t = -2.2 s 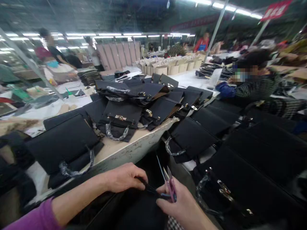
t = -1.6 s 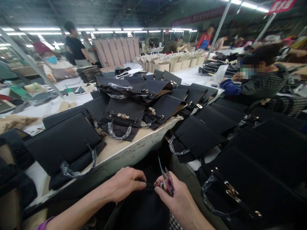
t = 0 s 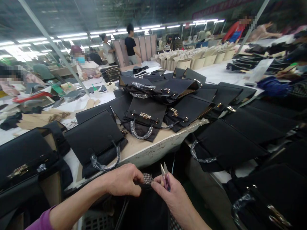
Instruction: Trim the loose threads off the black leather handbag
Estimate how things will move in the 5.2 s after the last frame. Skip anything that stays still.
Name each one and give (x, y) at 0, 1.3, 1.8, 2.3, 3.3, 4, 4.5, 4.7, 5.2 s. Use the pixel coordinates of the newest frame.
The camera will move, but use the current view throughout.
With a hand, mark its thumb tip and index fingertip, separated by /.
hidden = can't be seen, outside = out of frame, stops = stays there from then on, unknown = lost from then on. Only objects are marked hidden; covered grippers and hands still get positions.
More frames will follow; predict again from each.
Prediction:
black leather handbag: (148, 208) (153, 196) (153, 194) (151, 197) (148, 196) stops
pink-handled thread snips: (166, 176) (167, 165) (166, 164) (161, 166) (158, 167) (159, 166) stops
left hand: (137, 190)/(139, 195) (150, 179)/(149, 174) (151, 172)/(155, 173) (147, 173)/(150, 174) (144, 173)/(146, 176) (143, 172)/(146, 174) (145, 171)/(147, 175) (146, 172)/(153, 169) (150, 173)/(149, 175)
right hand: (153, 181)/(164, 186) (161, 178)/(163, 174) (160, 175)/(162, 173) (158, 178)/(160, 175) (156, 179)/(158, 176) (156, 179)/(159, 175) stops

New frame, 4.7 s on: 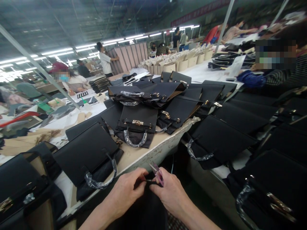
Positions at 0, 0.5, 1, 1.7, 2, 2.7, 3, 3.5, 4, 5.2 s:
black leather handbag: (148, 208) (147, 210) (148, 213) (140, 210) (141, 212) (143, 210) (144, 204) (143, 205) (138, 208) (139, 223)
pink-handled thread snips: (157, 174) (157, 173) (155, 175) (155, 176) (153, 175) (153, 174) (157, 173) (156, 173) (148, 173) (172, 162)
left hand: (143, 183)/(150, 178) (148, 183)/(147, 185) (148, 187)/(148, 191) (141, 184)/(146, 184) (141, 184)/(141, 187) (141, 182)/(143, 186) (137, 189)/(136, 184) (132, 189)/(132, 192) (130, 189)/(130, 188) (136, 202)/(139, 202)
right hand: (154, 186)/(157, 183) (154, 188)/(157, 182) (156, 189)/(156, 185) (150, 188)/(153, 185) (150, 188)/(151, 184) (152, 186)/(151, 184) (153, 184)/(155, 182) (150, 183)/(154, 183) (145, 184)/(150, 182) (173, 164)/(176, 168)

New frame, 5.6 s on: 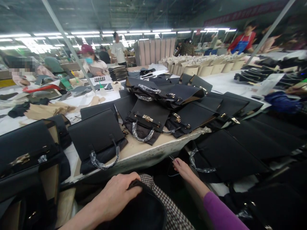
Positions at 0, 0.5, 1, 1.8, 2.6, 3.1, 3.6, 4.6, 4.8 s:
black leather handbag: (140, 210) (143, 206) (140, 204) (133, 210) outside (149, 223) (140, 220) (134, 218) (131, 215)
pink-handled thread snips: (174, 160) (172, 139) stops
left hand: (140, 186)/(142, 188) (141, 186)/(143, 188) (136, 188)/(140, 188) (132, 200)/(137, 184) outside (126, 225)/(130, 222) (121, 217)/(125, 214) (115, 211)/(115, 210) (115, 203)/(115, 201)
right hand: (174, 161)/(174, 165) (172, 143)/(168, 139) (170, 140)/(169, 141) (139, 189)/(131, 180) (165, 203)/(156, 195) (156, 196)/(156, 193) (153, 192)/(154, 195) (152, 185)/(155, 190) (151, 183)/(153, 188)

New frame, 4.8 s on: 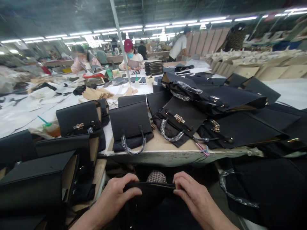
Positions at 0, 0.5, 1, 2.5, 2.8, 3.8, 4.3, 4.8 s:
black leather handbag: (153, 208) (156, 207) (158, 214) (168, 223) (167, 224) (172, 225) (173, 224) (176, 228)
left hand: (140, 189)/(139, 188) (142, 188)/(140, 187) (141, 190)/(141, 188) (163, 191)/(166, 196) (172, 197)/(177, 200) (173, 194)/(172, 201) (175, 194)/(175, 198) (181, 194)/(177, 198)
right hand: (177, 187)/(180, 194) (181, 185)/(183, 192) (179, 187)/(183, 197) (181, 198)/(181, 206) (181, 200)/(181, 207) (191, 206)/(188, 209) (190, 201)/(189, 203) (188, 198)/(194, 203)

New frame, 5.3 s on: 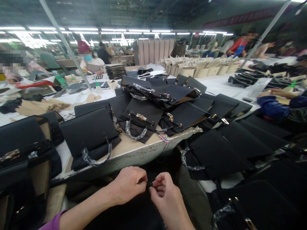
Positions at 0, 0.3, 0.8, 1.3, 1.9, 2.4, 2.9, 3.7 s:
black leather handbag: (137, 212) (137, 212) (138, 216) (140, 221) (141, 216) (138, 205) (140, 211) (145, 204)
left hand: (143, 183)/(145, 186) (146, 184)/(148, 185) (146, 189)/(152, 188) (154, 195)/(149, 195) (158, 185)/(154, 187) (148, 182)/(149, 182) (147, 183)/(148, 184) (138, 182)/(138, 179)
right hand: (153, 188)/(156, 182) (153, 187)/(154, 184) (152, 196)/(154, 194) (154, 195)/(150, 196) (159, 192)/(154, 190) (155, 190)/(151, 186) (155, 183)/(148, 183) (165, 174)/(158, 182)

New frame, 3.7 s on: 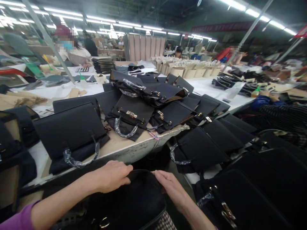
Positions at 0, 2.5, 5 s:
black leather handbag: (134, 201) hidden outside

